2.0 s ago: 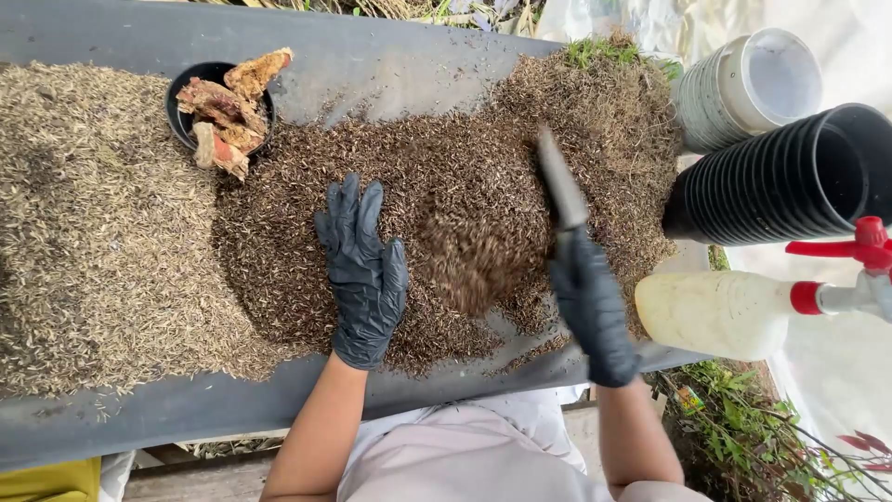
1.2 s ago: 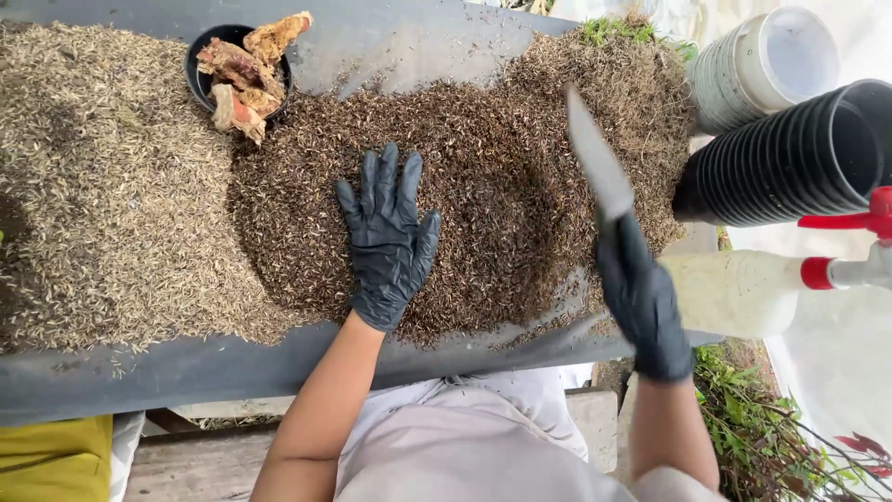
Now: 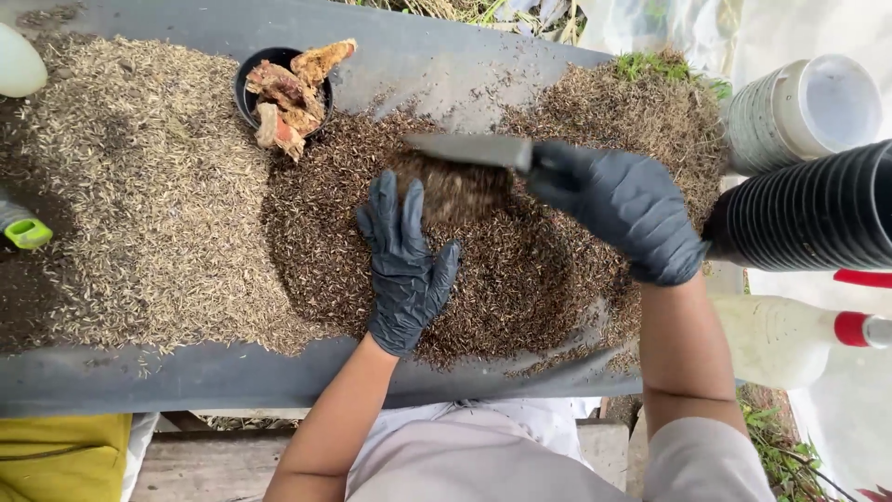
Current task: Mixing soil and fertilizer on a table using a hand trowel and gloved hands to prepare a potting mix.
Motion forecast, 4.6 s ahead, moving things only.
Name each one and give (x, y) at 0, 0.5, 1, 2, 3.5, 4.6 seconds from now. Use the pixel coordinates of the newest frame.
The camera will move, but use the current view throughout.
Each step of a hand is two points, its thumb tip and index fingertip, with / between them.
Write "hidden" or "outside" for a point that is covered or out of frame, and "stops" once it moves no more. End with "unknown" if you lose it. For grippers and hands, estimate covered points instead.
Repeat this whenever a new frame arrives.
metal hand trowel with black and green handle: (491, 151) (477, 128) (475, 143) (545, 318) (585, 247) (613, 363)
left hand: (460, 241)/(421, 183) (459, 242)/(423, 188) (441, 230)/(405, 180) (511, 229)/(496, 170) (454, 227)/(453, 173) (464, 225)/(442, 169)
right hand: (527, 162)/(532, 147) (512, 157)/(527, 149) (511, 176)/(497, 165) (560, 321)/(551, 304) (601, 317)/(591, 288) (674, 457)/(647, 416)

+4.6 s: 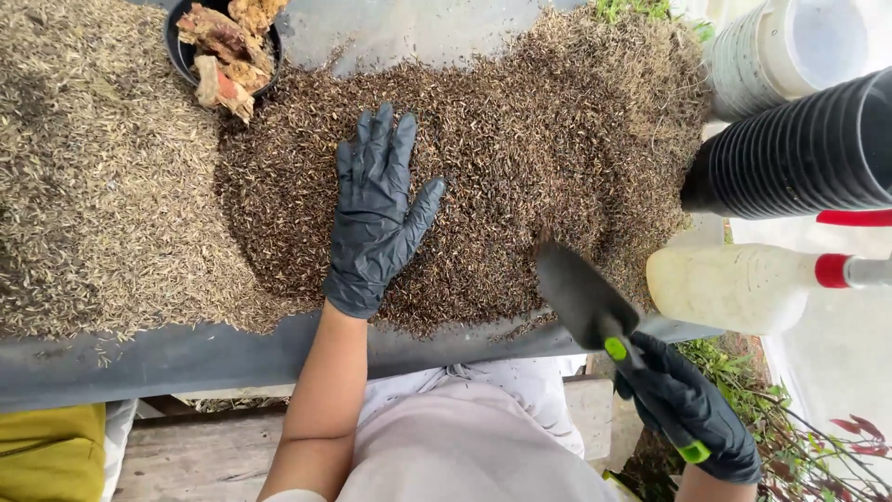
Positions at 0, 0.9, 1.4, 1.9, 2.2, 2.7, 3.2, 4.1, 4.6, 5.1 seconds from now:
metal hand trowel with black and green handle: (596, 318) (546, 256) (524, 184) (641, 348) (578, 270) (569, 216) (574, 273) (598, 240) (508, 304) (492, 309)
dark brown soil and husk mix: (418, 195) (424, 204) (420, 200) (423, 203) (416, 194) (423, 195) (395, 198) (397, 195) (401, 186) (394, 182)
left hand: (437, 181)/(410, 120) (386, 171)/(373, 115) (438, 171)/(411, 115) (517, 97)/(487, 51) (578, 93)/(545, 69) (547, 55)/(534, 59) (406, 222)/(359, 158) (421, 273)/(379, 219) (380, 295)/(354, 228) (308, 272)/(280, 217)
right hand: (658, 405)/(631, 368) (551, 303)/(559, 263) (520, 263)/(538, 213) (655, 391)/(645, 353) (589, 291)/(564, 263) (558, 264)/(585, 221) (580, 348)/(565, 301) (600, 289)/(602, 271) (543, 289)/(506, 280) (549, 297)/(544, 297)

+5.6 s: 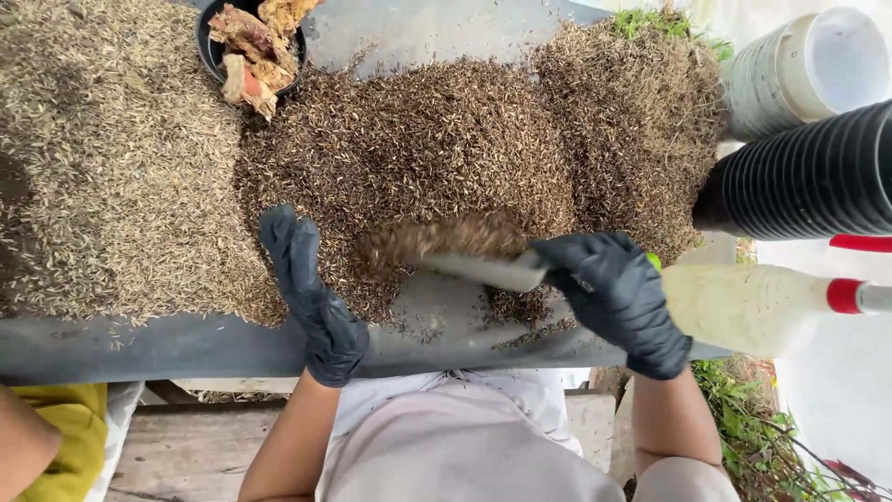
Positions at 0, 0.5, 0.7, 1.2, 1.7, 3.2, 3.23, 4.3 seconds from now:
metal hand trowel with black and green handle: (502, 271) (398, 225) (485, 184) (521, 189) (573, 187) (633, 322) (634, 335) (575, 182)
dark brown soil and husk mix: (411, 181) (415, 191) (420, 184) (410, 183) (408, 185) (411, 194) (414, 194) (424, 200)
left hand: (341, 297)/(311, 222) (338, 278)/(311, 224) (344, 274)/(319, 221) (357, 256)/(330, 219) (354, 254)/(320, 220) (424, 189)/(392, 116) (432, 169)/(401, 96) (364, 165)/(368, 113)
right hand: (539, 276)/(528, 253) (447, 286)/(448, 236) (499, 238)/(499, 194) (532, 257)/(530, 213) (576, 225)/(572, 184) (661, 368)/(667, 347) (660, 379)/(661, 351) (597, 231)/(593, 197)

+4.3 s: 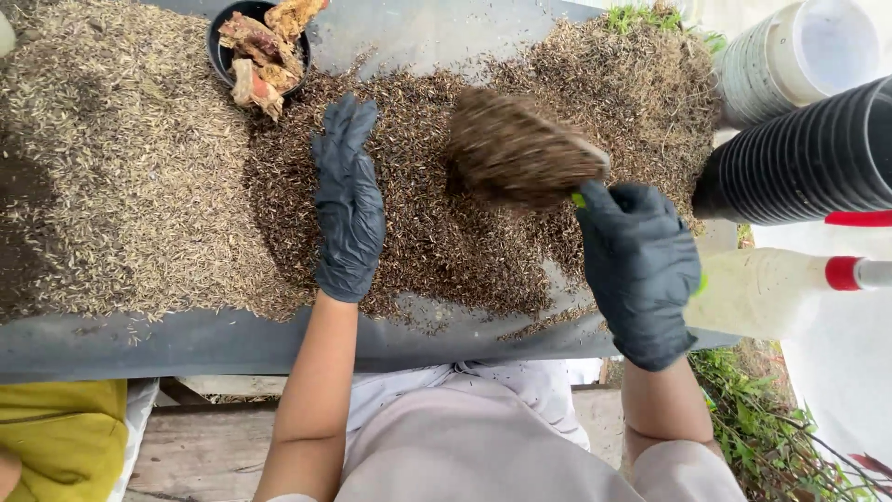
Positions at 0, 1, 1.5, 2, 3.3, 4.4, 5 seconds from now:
metal hand trowel with black and green handle: (571, 170) (519, 266) (583, 167) (567, 179) (552, 112) (437, 76) (629, 287)
left hand: (367, 160)/(370, 111) (401, 169)/(404, 120) (407, 169)/(410, 121) (408, 173)/(408, 122) (411, 175)/(388, 118) (412, 182)/(371, 117) (415, 158)/(419, 112)
right hand: (595, 217)/(590, 184) (525, 288)/(516, 256) (604, 240)/(616, 201) (585, 249)/(600, 206) (583, 152)/(593, 94) (465, 90)/(450, 56) (651, 326)/(674, 288)

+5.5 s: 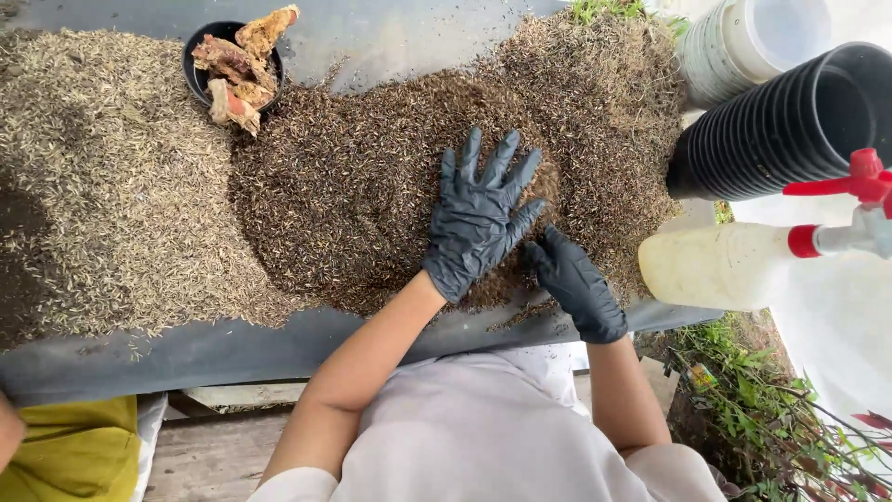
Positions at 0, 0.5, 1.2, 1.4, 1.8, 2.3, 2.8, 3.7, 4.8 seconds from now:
metal hand trowel with black and green handle: (541, 240) (559, 132) (617, 270) (580, 348) (517, 268) (591, 203) (452, 311) (528, 46) (558, 176)
dark brown soil and husk mix: (404, 195) (419, 194) (428, 195) (424, 192) (417, 195) (417, 192) (417, 184) (413, 185) (411, 194)
left hand: (541, 202)/(538, 147) (393, 190)/(384, 138) (419, 199)/(400, 151) (419, 202)/(399, 152) (340, 234)/(343, 174) (367, 238)/(328, 169) (318, 232)/(326, 173) (401, 206)/(378, 153) (423, 188)/(405, 129)
right hand: (527, 245)/(534, 231) (563, 194)/(574, 163) (635, 315)/(653, 262) (611, 362)/(606, 318) (529, 276)/(519, 215) (583, 250)/(616, 226) (477, 316)/(473, 296) (547, 94)/(551, 82) (547, 225)/(567, 203)

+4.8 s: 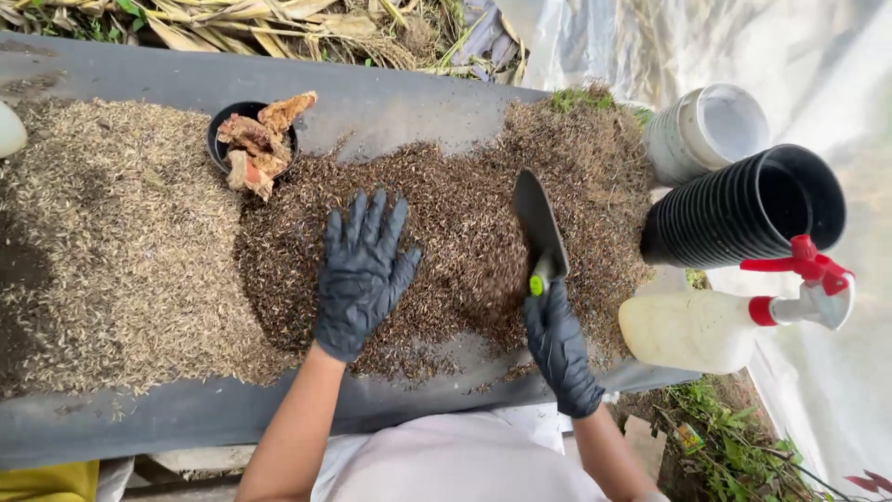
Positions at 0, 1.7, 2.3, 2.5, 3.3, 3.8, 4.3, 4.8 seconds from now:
metal hand trowel with black and green handle: (542, 244) (613, 339) (521, 328) (553, 304) (558, 263) (558, 242) (534, 324) (553, 287)
left hand: (419, 253)/(404, 200) (395, 241)/(378, 193) (465, 223)/(472, 193) (384, 237)/(385, 196) (451, 270)/(418, 209) (432, 236)/(414, 188) (477, 225)/(467, 184) (445, 200)/(431, 162)
right hand: (533, 289)/(551, 269) (662, 399)/(623, 352) (535, 352)/(518, 332) (550, 344)/(556, 308) (551, 344)/(574, 297) (569, 318)/(584, 272) (556, 344)/(546, 349) (561, 332)/(572, 288)

